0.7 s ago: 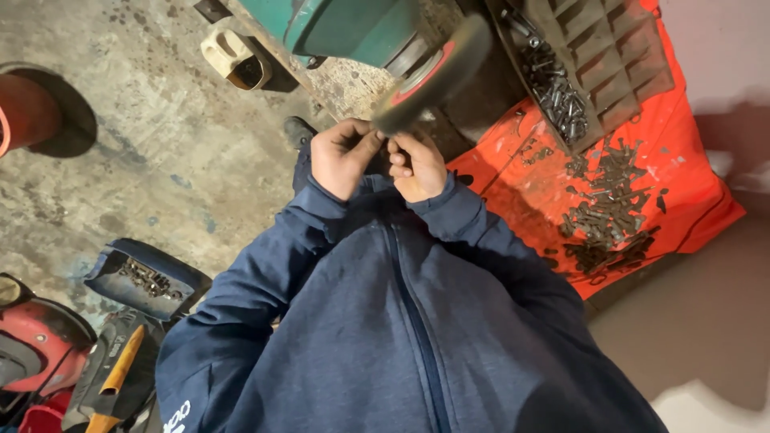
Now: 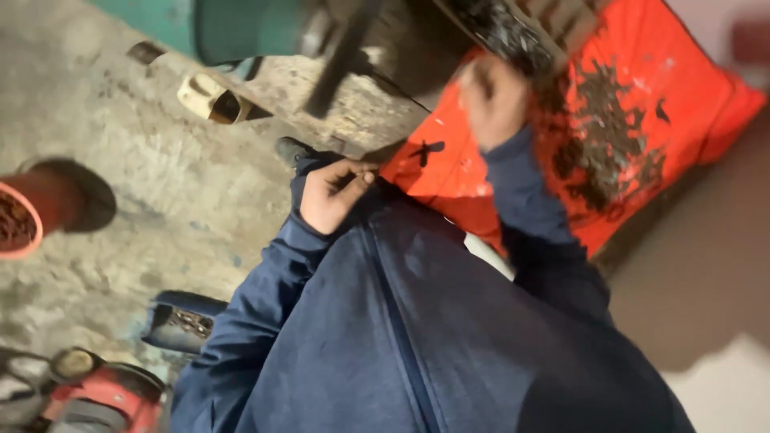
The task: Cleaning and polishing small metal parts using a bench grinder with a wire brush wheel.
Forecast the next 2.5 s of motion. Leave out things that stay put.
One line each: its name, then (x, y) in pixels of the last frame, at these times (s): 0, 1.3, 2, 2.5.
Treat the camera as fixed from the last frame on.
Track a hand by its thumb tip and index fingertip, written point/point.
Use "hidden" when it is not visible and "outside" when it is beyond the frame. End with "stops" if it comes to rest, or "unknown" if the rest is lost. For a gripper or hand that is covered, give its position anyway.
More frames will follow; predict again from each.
small rusty metal bolt: hidden (388, 164) (353, 159) (350, 151)
left hand: (369, 176)/(373, 171) (385, 176)/(387, 166) (348, 171)/(347, 163) (346, 162)/(349, 152)
right hand: (464, 76)/(464, 79) (393, 171)/(392, 166) (360, 164)/(361, 164) (358, 152)/(355, 156)

